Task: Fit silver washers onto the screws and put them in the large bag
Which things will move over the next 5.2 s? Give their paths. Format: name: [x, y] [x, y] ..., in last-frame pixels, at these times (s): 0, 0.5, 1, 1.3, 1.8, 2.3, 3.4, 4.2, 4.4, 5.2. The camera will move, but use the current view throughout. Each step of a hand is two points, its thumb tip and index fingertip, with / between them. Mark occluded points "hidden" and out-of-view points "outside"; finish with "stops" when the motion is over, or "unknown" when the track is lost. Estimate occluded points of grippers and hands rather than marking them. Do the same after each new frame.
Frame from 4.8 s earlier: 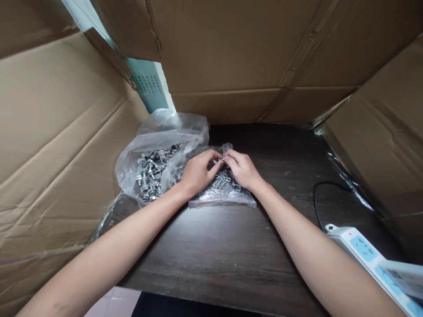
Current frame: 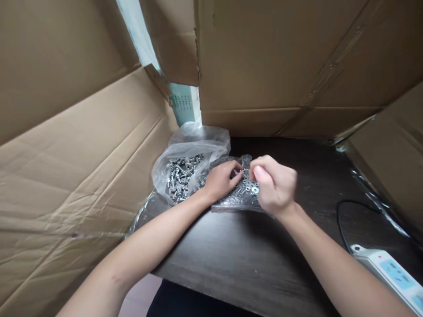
right hand: [261, 176]/[255, 182] [249, 166]/[248, 174] [247, 168]/[246, 173] [247, 168]/[246, 171] [246, 167]/[250, 177] [246, 166]/[249, 176] [247, 166]/[247, 175] [247, 167]/[249, 176] [247, 167]/[245, 173] [246, 166]/[249, 176]

